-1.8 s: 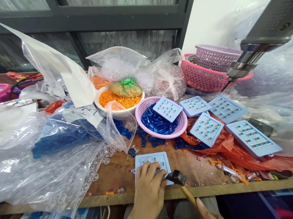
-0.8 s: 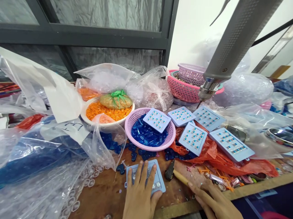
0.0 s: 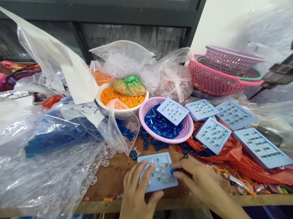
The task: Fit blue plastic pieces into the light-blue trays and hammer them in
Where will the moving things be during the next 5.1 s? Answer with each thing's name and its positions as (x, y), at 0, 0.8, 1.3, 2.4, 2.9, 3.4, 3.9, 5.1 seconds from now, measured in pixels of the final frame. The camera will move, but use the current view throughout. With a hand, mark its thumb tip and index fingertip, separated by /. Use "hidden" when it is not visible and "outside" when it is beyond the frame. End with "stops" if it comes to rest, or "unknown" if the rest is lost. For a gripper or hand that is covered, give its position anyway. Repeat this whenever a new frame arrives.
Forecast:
short translucent blue piece: (174, 172) (155, 181) hidden (158, 187) stops
long translucent blue piece: hidden hidden hidden hidden (150, 171) (152, 177) (153, 174) (151, 179)
left hand: (155, 189)/(152, 166) (152, 183)/(157, 174) (157, 185)/(161, 178) (130, 167)/(137, 161) (138, 177)/(145, 167) (147, 180)/(153, 169) (147, 179)/(154, 169) (124, 166)/(136, 152)
right hand: (175, 172)/(168, 169) (165, 184)/(164, 178) (165, 183)/(163, 175) (156, 130)/(155, 130) (162, 178)/(153, 177) (161, 190)/(154, 189) (162, 191)/(153, 188) (167, 177)/(160, 172)

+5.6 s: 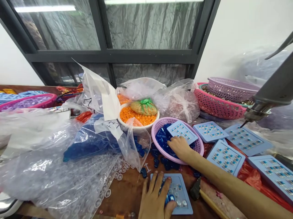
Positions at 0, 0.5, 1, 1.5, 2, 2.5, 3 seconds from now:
long translucent blue piece: hidden hidden (189, 163) (183, 193) (177, 190) (178, 194) (179, 195)
left hand: (174, 203)/(171, 179) (168, 203)/(169, 182) (170, 193)/(167, 176) (179, 191)/(179, 188) (177, 199)/(178, 183) (178, 206)/(181, 188) (178, 206)/(182, 187)
right hand: (170, 149)/(170, 146) (173, 149)/(172, 146) (197, 167)/(189, 162) (191, 202)/(189, 199) (179, 188)/(184, 199) (179, 192)/(186, 200) (177, 192)/(185, 201)

